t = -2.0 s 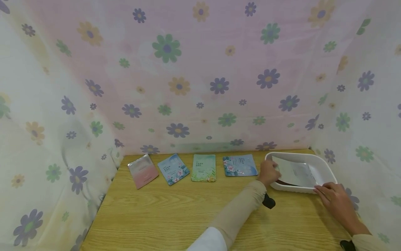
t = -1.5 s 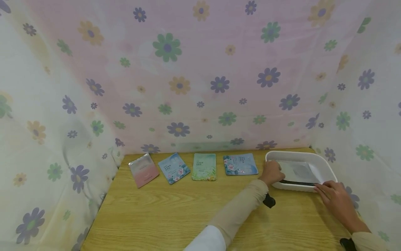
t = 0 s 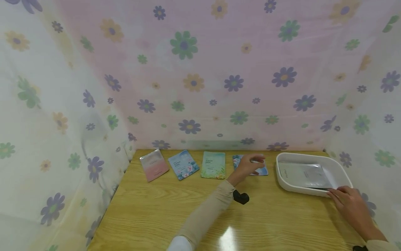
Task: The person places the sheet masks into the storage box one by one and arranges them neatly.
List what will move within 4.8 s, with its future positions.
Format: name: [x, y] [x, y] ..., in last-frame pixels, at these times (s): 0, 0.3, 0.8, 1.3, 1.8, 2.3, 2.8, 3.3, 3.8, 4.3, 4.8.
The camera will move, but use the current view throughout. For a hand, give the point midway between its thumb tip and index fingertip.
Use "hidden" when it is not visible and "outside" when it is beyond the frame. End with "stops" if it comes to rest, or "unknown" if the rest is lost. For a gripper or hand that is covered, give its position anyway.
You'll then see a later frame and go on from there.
left hand: [270, 162] [260, 162] [243, 161] [238, 163] [240, 167] [243, 167] [242, 167] [241, 168] [240, 167] [240, 165] [243, 161]

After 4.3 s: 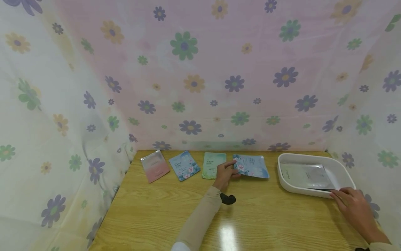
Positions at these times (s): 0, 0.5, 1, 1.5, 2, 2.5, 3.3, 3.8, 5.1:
blue floral sheet mask packet: [251, 166] [256, 162] [265, 161] [279, 162] [294, 163] [301, 168] [309, 175] stops
left hand: [241, 166] [245, 162] [252, 160] [266, 160] [282, 161] [293, 164] [298, 172] [299, 177] [280, 162]

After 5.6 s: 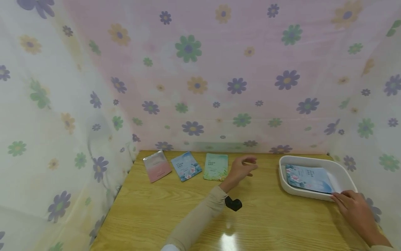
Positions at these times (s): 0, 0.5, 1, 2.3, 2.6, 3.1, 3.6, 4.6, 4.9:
green floral sheet mask packet: [216, 167] [216, 167] [216, 167] [216, 167] [218, 165] [217, 167] [216, 169] [221, 169] [225, 169]
left hand: [263, 163] [242, 161] [222, 163] [210, 173] [211, 173] [213, 173] [212, 174] [215, 171] [217, 171]

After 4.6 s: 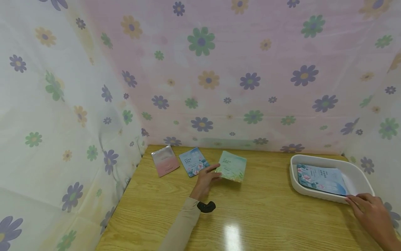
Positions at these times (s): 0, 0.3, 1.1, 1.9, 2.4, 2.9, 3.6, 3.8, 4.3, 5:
green floral sheet mask packet: [231, 167] [235, 167] [248, 164] [270, 162] [286, 163] [305, 167] [314, 176] [314, 178] [316, 175] [323, 178]
left hand: [224, 169] [226, 168] [238, 163] [258, 158] [274, 156] [293, 159] [307, 165] [306, 167] [305, 164] [309, 173]

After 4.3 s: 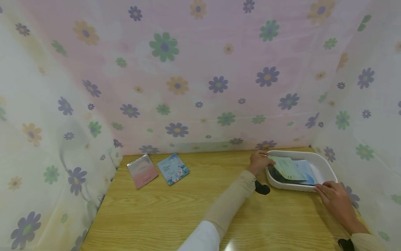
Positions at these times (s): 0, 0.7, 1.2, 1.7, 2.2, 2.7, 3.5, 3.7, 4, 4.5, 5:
left hand: [277, 159] [281, 167] [287, 167] [274, 163] [257, 162] [237, 162] [200, 166] [191, 169] [178, 174] [170, 178] [173, 179]

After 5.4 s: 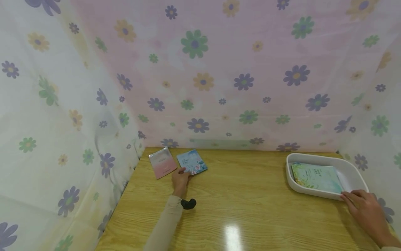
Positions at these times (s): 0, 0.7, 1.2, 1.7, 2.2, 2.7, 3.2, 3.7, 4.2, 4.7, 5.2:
blue floral sheet mask packet: [192, 163] [195, 165] [197, 169] [198, 170] [202, 169] [210, 168] [223, 167] [236, 165] [251, 164] [268, 164] [284, 164]
left hand: [192, 172] [191, 172] [193, 174] [193, 175] [197, 173] [203, 171] [215, 168] [228, 165] [243, 163] [259, 161] [275, 160]

